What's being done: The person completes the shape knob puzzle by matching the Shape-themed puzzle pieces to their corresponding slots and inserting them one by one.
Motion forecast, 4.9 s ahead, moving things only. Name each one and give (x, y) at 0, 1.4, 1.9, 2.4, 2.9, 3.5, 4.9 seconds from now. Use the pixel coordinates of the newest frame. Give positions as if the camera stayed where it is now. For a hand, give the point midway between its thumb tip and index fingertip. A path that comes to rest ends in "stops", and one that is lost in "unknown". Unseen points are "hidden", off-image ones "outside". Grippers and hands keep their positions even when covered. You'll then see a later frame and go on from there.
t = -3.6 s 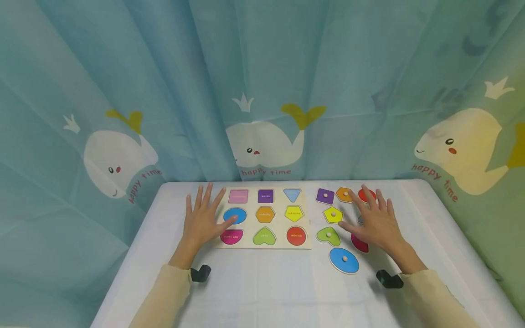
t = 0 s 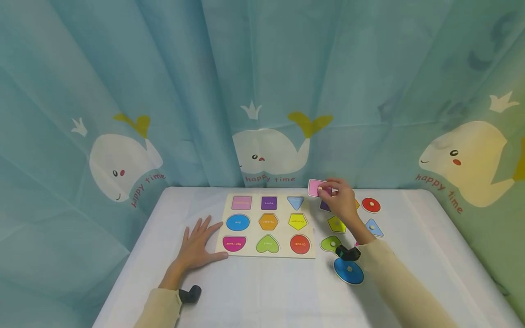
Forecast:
pink rectangle puzzle piece: (318, 189) (243, 200) stops
right hand: (320, 189) (243, 200) (240, 203) (240, 204) (240, 204) (242, 201) (324, 196)

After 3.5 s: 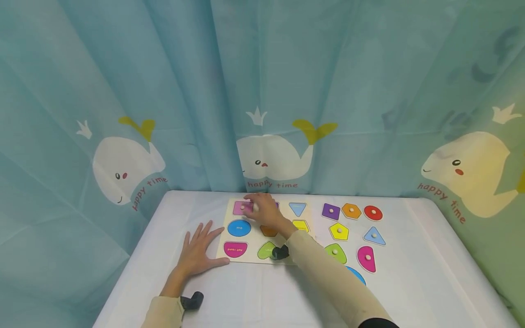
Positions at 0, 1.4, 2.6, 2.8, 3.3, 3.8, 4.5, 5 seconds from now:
purple square puzzle piece: (331, 211) (331, 211) (331, 211) (331, 211) (331, 211) (331, 211) (329, 203) (318, 197)
right hand: (243, 206) (326, 202) (333, 211) (333, 211) (332, 212) (332, 211) (329, 204) (319, 198)

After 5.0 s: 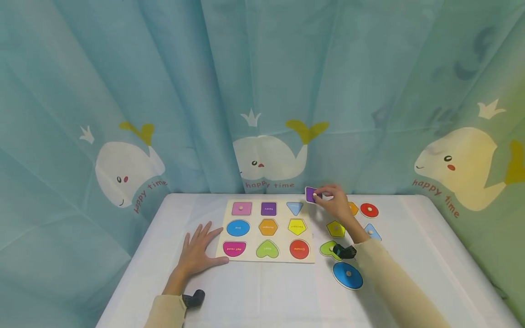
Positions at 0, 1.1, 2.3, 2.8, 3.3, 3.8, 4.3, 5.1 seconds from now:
purple square puzzle piece: (313, 195) (277, 201) (269, 208) stops
right hand: (315, 197) (277, 203) (268, 209) (268, 209) (268, 208) (268, 208) (279, 206) (334, 213)

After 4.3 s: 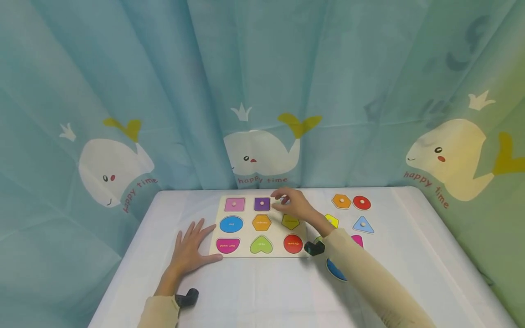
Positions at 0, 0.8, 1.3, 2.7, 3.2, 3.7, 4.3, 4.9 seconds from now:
light blue triangle puzzle piece: (363, 225) (363, 225) (363, 225) (361, 223) (361, 223) (361, 223) (360, 218) (343, 203)
right hand: (273, 202) (327, 208) (360, 215) (364, 225) (364, 225) (364, 225) (362, 219) (347, 204)

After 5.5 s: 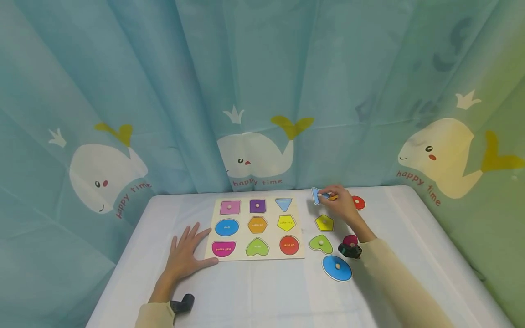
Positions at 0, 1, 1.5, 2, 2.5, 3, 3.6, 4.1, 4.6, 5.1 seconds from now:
light blue triangle puzzle piece: (318, 195) (284, 202) stops
right hand: (319, 197) (286, 202) (284, 204) (284, 203) (284, 204) (284, 204) (293, 200) (312, 211) (329, 238) (337, 261)

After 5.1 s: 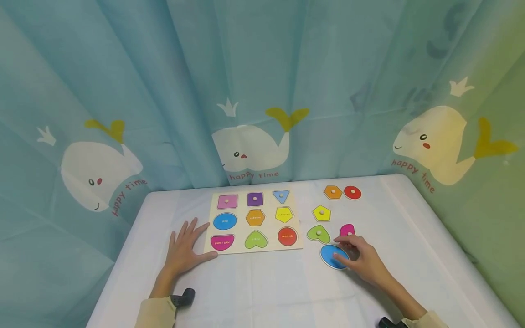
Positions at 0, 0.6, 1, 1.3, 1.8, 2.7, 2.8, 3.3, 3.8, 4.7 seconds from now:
blue oval puzzle piece: (335, 257) (335, 256) (336, 257) (336, 258) (330, 244) (299, 210) (294, 207) (271, 198) (247, 202) (226, 218)
right hand: (335, 251) (336, 259) (335, 259) (335, 259) (329, 244) (299, 208) (295, 206) (272, 197) (248, 201) (227, 218)

